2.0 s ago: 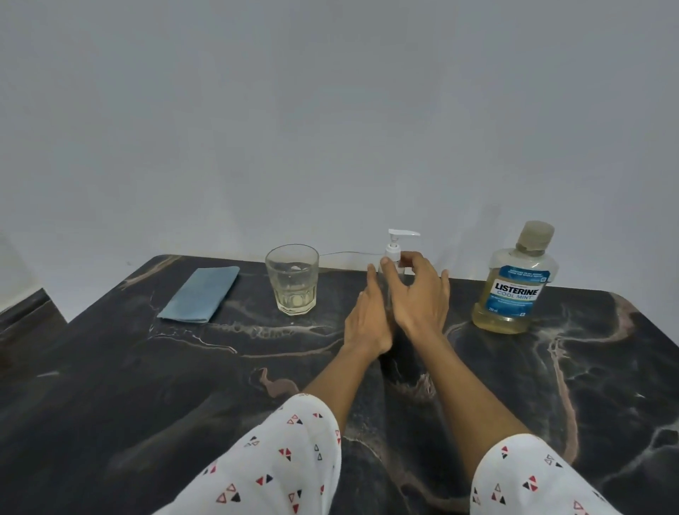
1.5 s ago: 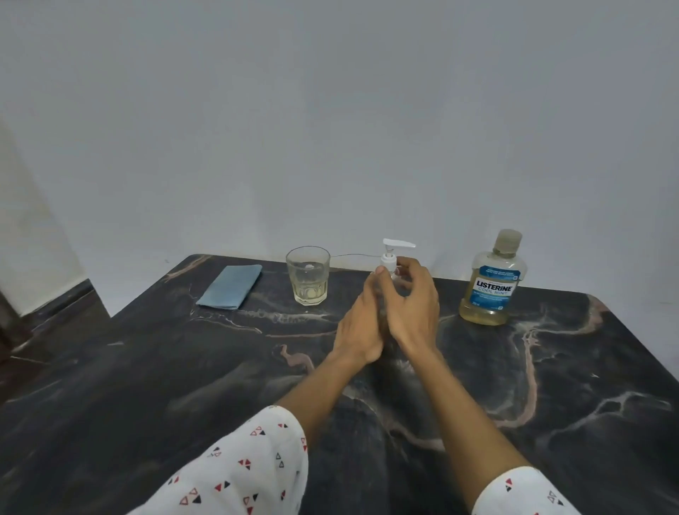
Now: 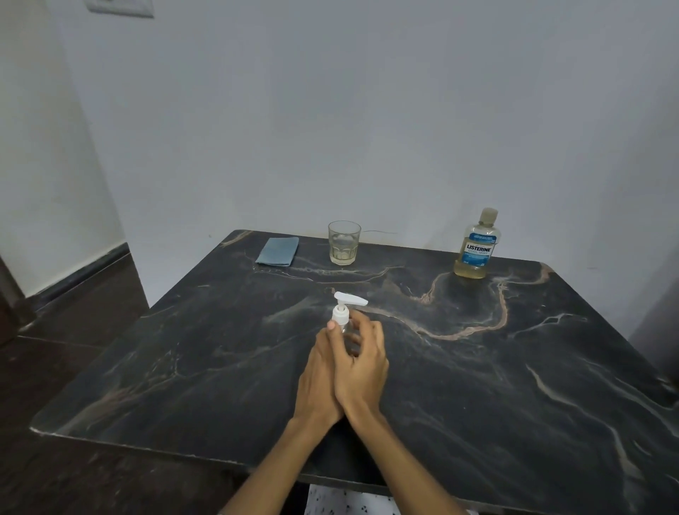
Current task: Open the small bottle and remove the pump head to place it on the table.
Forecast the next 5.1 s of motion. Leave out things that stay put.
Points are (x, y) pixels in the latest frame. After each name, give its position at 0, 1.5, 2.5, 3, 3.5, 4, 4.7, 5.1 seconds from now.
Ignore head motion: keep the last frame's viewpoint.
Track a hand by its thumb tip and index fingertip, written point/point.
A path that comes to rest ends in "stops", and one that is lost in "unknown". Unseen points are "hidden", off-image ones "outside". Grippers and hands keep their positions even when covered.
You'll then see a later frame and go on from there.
small clear plastic bottle: (342, 345) (337, 340) (336, 339) (336, 337) (335, 334) (335, 332) (340, 340) (343, 335)
white pump head with tube: (341, 312) (341, 307) (342, 306) (342, 306) (342, 305) (341, 303) (397, 206) (341, 284)
left hand: (365, 351)/(350, 332) (359, 350)/(349, 325) (360, 346)/(352, 319) (360, 346)/(350, 319) (358, 342)/(348, 320) (361, 346)/(348, 318) (354, 352)/(338, 329) (358, 350)/(335, 318)
right hand: (333, 322)/(342, 311) (346, 310)/(330, 311) (339, 314)/(340, 308) (339, 313)/(332, 302) (343, 313)/(328, 311) (343, 310)/(328, 305) (395, 217)/(384, 198) (353, 289)/(345, 287)

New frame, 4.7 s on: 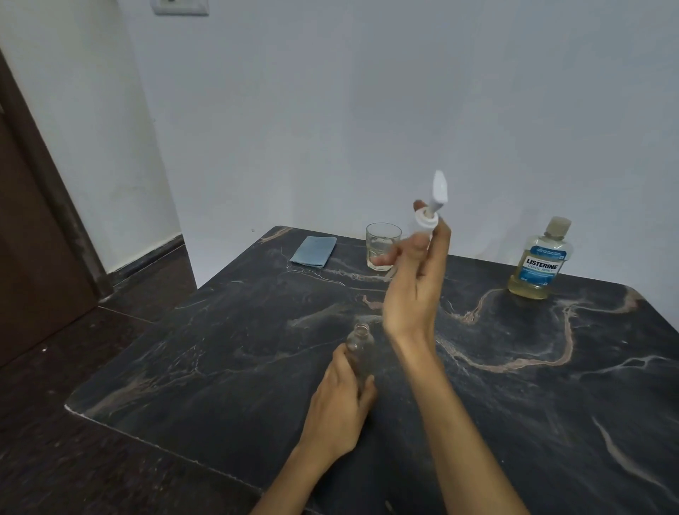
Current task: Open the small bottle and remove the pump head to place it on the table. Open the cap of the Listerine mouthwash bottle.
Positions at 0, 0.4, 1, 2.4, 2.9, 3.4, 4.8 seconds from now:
white pump head with tube: (426, 218) (368, 296) (356, 333) (366, 339) stops
Listerine mouthwash bottle: (540, 265) (540, 265) (540, 265) (540, 265) (540, 265) (540, 265) (596, 302)
translucent mouthwash cap: (557, 227) (557, 227) (557, 227) (557, 227) (557, 227) (557, 227) (638, 246)
left hand: (374, 374)/(360, 345) (378, 373)/(357, 333) (378, 376)/(357, 326) (445, 402)/(396, 353) (564, 376)/(517, 324) (531, 295)/(496, 267) (600, 328)/(571, 270)
right hand: (425, 230)/(414, 206) (381, 302)/(374, 299) (373, 334)/(362, 329) (458, 364)/(458, 342) (565, 361)/(565, 344) (556, 295)/(575, 282) (601, 325)/(619, 294)

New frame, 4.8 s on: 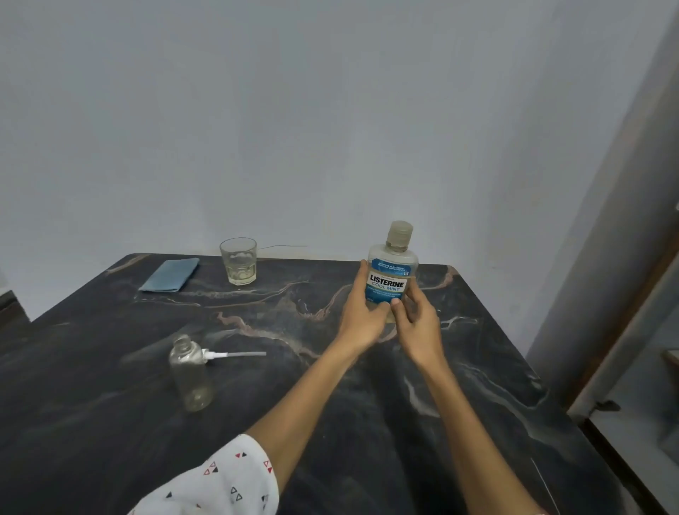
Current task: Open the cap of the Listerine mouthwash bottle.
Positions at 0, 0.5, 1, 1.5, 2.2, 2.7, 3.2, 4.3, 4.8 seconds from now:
Listerine mouthwash bottle: (387, 282) (365, 342) (348, 363) (343, 362) (344, 363) (340, 360) (337, 361) (333, 359) (344, 365)
translucent mouthwash cap: (400, 234) (380, 289) (355, 312) (348, 308) (349, 310) (341, 308) (343, 306) (346, 299) (377, 272)
left hand: (389, 303)/(368, 259) (359, 364)/(343, 314) (334, 381)/(322, 337) (348, 391)/(329, 346) (352, 384)/(340, 349) (342, 386)/(339, 359) (340, 382)/(340, 353) (342, 378)/(346, 361) (355, 389)/(342, 356)
right hand: (393, 300)/(405, 273) (375, 367)/(390, 327) (358, 384)/(373, 345) (355, 397)/(366, 351) (372, 379)/(379, 345) (323, 310)/(359, 300) (359, 310)/(359, 288) (353, 305)/(349, 295) (387, 272)/(373, 277)

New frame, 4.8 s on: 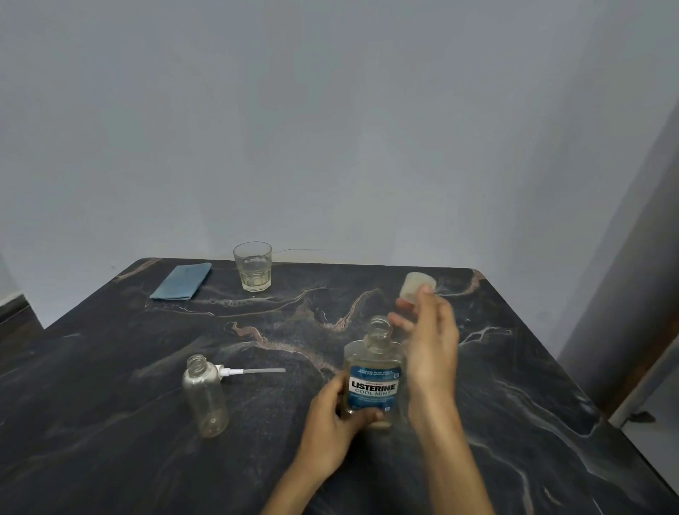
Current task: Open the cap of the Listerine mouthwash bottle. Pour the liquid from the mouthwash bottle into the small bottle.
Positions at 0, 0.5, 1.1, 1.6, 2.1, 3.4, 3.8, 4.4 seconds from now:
small clear plastic bottle: (206, 398) (206, 398) (206, 398) (206, 398) (206, 398) (230, 391) (306, 395) (328, 398)
Listerine mouthwash bottle: (373, 387) (373, 386) (373, 386) (373, 386) (374, 382) (373, 385) (374, 386) (395, 391)
translucent mouthwash cap: (417, 287) (465, 384) (453, 416) stops
left hand: (386, 415)/(370, 376) (379, 412)/(367, 375) (383, 414)/(368, 377) (381, 413)/(368, 380) (358, 394)/(367, 377) (258, 396)/(228, 373) (329, 405)/(307, 372) (343, 420)/(318, 374)
right hand: (426, 286)/(409, 291) (446, 383)/(461, 363) (437, 415)/(452, 393) (454, 397)/(489, 366) (328, 377)/(421, 334) (333, 384)/(391, 348) (333, 384)/(392, 349) (351, 381)/(406, 354)

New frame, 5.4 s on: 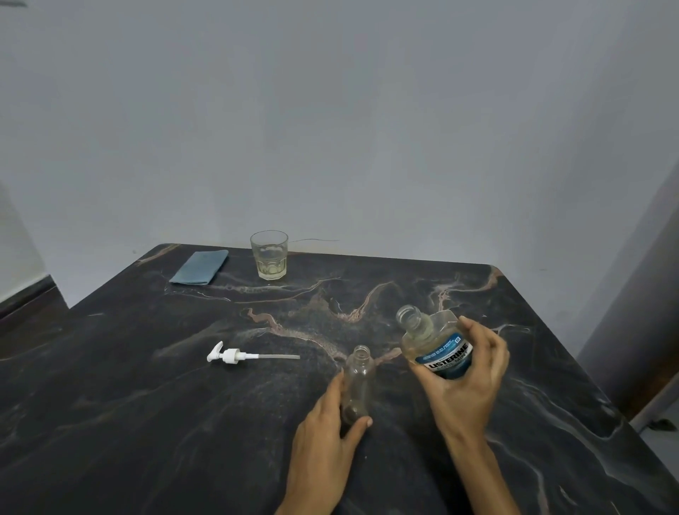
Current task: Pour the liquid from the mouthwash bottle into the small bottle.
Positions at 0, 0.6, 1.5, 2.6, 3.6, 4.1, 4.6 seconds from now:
right hand: (403, 356)/(457, 316) (409, 362)/(449, 313) (408, 362)/(436, 316) stops

